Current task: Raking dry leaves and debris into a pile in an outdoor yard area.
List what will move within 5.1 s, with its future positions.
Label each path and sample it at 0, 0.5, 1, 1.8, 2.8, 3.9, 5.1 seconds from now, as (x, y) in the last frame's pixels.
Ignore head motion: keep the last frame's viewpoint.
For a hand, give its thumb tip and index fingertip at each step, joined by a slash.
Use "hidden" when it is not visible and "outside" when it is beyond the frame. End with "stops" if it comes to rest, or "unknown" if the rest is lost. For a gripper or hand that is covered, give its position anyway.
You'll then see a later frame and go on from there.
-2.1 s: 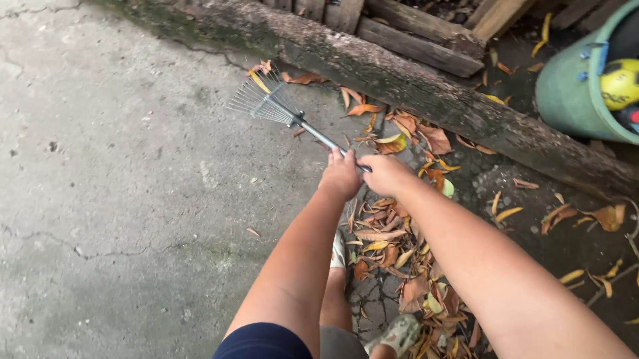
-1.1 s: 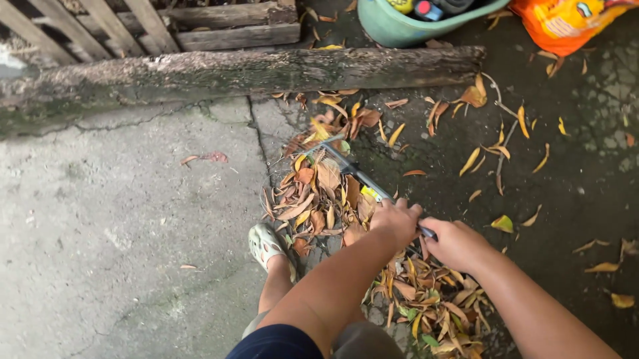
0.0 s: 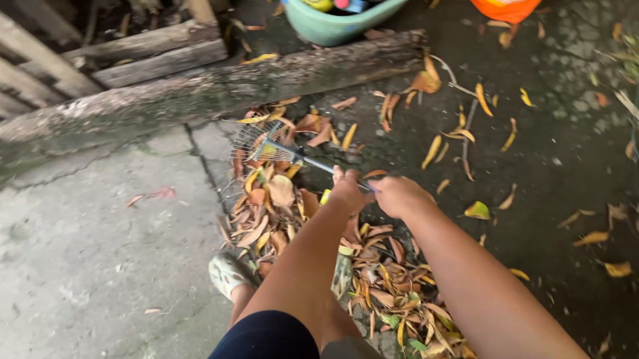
metal fan rake with black grip: (310, 162) (402, 190) (246, 232) (75, 296) outside outside outside
pile of dry leaves: (275, 199) (275, 206) (275, 206) (275, 206) (282, 235) (277, 223) (286, 221)
left hand: (377, 197)/(354, 170) (459, 256)/(446, 223) (317, 243)/(313, 236) (154, 298)/(142, 272) outside outside/(272, 358) outside
right hand: (380, 191)/(369, 181) (473, 257)/(462, 241) (331, 275)/(327, 262) (120, 318)/(114, 306) outside outside outside

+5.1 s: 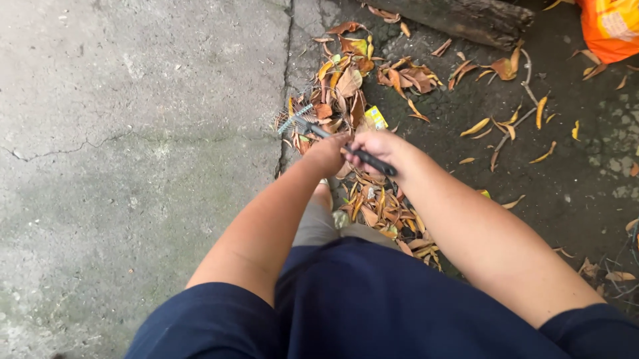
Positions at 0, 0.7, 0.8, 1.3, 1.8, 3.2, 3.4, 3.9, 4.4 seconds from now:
metal fan rake with black grip: (326, 136) (338, 44) (348, 35) outside outside (496, 19) (547, 19) outside outside
pile of dry leaves: (341, 100) (349, 82) (349, 82) (349, 82) (349, 82) (371, 84) (389, 81) (332, 116) (332, 116)
left hand: (343, 157)/(350, 135) (361, 79)/(358, 80) (366, 69)/(364, 71) (381, 11)/(378, 1) (470, 40)/(462, 27) (487, 59)/(483, 54) (550, 56)/(542, 58) (605, 19)/(589, 14) (508, 9)/outside
right hand: (352, 147)/(347, 153) (377, 81)/(376, 86) (382, 76)/(377, 77) (401, 5)/(403, 8) (496, 22)/(479, 24) (549, 34)/(555, 38) (602, 44)/(611, 48) outside/(626, 9) (607, 5)/outside

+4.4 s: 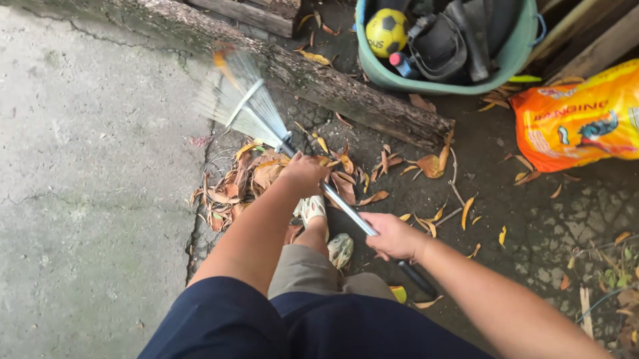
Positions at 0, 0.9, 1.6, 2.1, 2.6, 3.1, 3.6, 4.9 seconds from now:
metal fan rake with black grip: (312, 174) (300, 175) (337, 94) (379, 100) (403, 73) (360, 33) (378, 39) (366, 37)
left hand: (321, 193)/(321, 181) (306, 188)/(298, 174) (365, 116)/(355, 90) (415, 134)/(414, 120) (418, 102)/(422, 83) (348, 66)/(365, 42) (372, 69)/(393, 49) (364, 54)/(357, 58)
right hand: (368, 240)/(351, 216) (382, 175)/(390, 174) (394, 98)/(393, 95) (430, 144)/(437, 149) (429, 110)/(430, 122) (364, 55)/(364, 66) (387, 67)/(387, 73) (371, 49)/(369, 46)

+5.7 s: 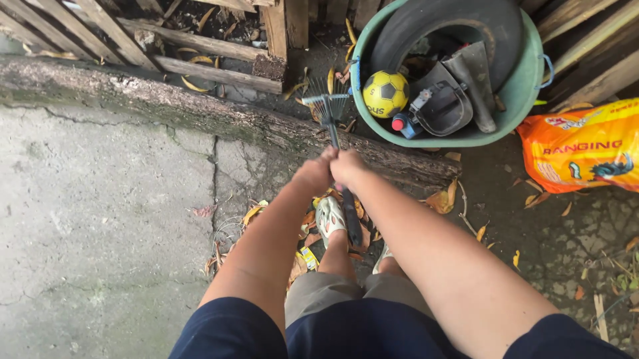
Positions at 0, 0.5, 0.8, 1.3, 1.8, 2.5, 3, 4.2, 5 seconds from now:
metal fan rake with black grip: (334, 143) (366, 170) (342, 152) (381, 171) (440, 185) (427, 170) (512, 200) (624, 237) outside
left hand: (331, 172)/(335, 146) (366, 199)/(378, 177) (349, 185)/(359, 162) (394, 195)/(387, 179) (449, 204)/(445, 195) (436, 190)/(435, 180) (523, 220)/(517, 210) (617, 274)/(619, 252) outside
right hand: (327, 151)/(322, 160) (366, 201)/(362, 206) (351, 184)/(350, 191) (404, 198)/(396, 185) (459, 214)/(452, 210) (452, 199)/(450, 204) (542, 231)/(537, 234) (634, 274)/(627, 271) outside

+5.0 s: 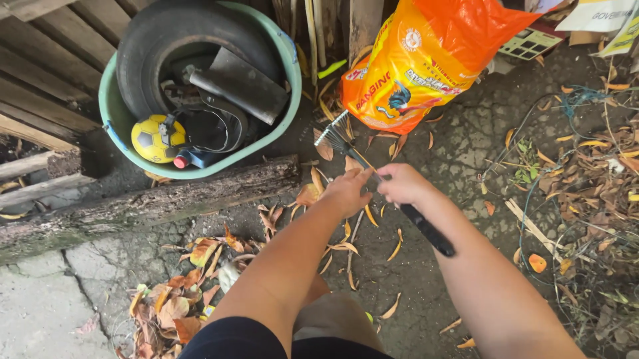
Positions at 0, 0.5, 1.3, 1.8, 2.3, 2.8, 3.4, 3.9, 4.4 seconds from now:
metal fan rake with black grip: (366, 168) (339, 158) (369, 168) (348, 52) (362, 32) (403, 49) (400, 72) (376, 36) (365, 33)
left hand: (370, 198)/(370, 166) (342, 180)/(346, 147) (366, 198)/(364, 155) (364, 96)/(338, 54) (373, 101)/(343, 67) (409, 111)/(386, 74) (403, 118)/(379, 85) (387, 104)/(359, 67) (366, 116)/(338, 82)
right hand: (382, 189)/(377, 175) (347, 165)/(350, 157) (377, 157)/(382, 158) (368, 42)/(365, 39) outside outside/(456, 0) (439, 25)/(436, 34) (419, 1)/(411, 10) outside

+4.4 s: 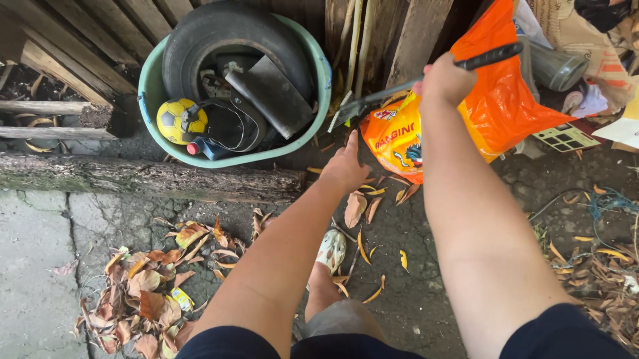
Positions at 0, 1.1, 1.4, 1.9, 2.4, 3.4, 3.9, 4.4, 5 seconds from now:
metal fan rake with black grip: (389, 92) (391, 81) (400, 89) (412, 107) (394, 99) (403, 149) (426, 228) (385, 183) (412, 258)
left hand: (367, 170)/(351, 129) (389, 152)/(371, 115) (378, 158)/(361, 121) (381, 175)/(372, 141) (393, 162)/(368, 120) (411, 173)/(415, 139) (418, 242)/(436, 222) (384, 194)/(396, 171) (401, 281)/(426, 257)
right hand: (448, 55)/(446, 65) (438, 57)/(427, 63) (457, 49)/(451, 55) (470, 75)/(464, 80) (438, 57)/(436, 63) (459, 133)/(454, 136) (479, 230)/(473, 236) (423, 196)/(419, 198) (460, 286)/(455, 285)

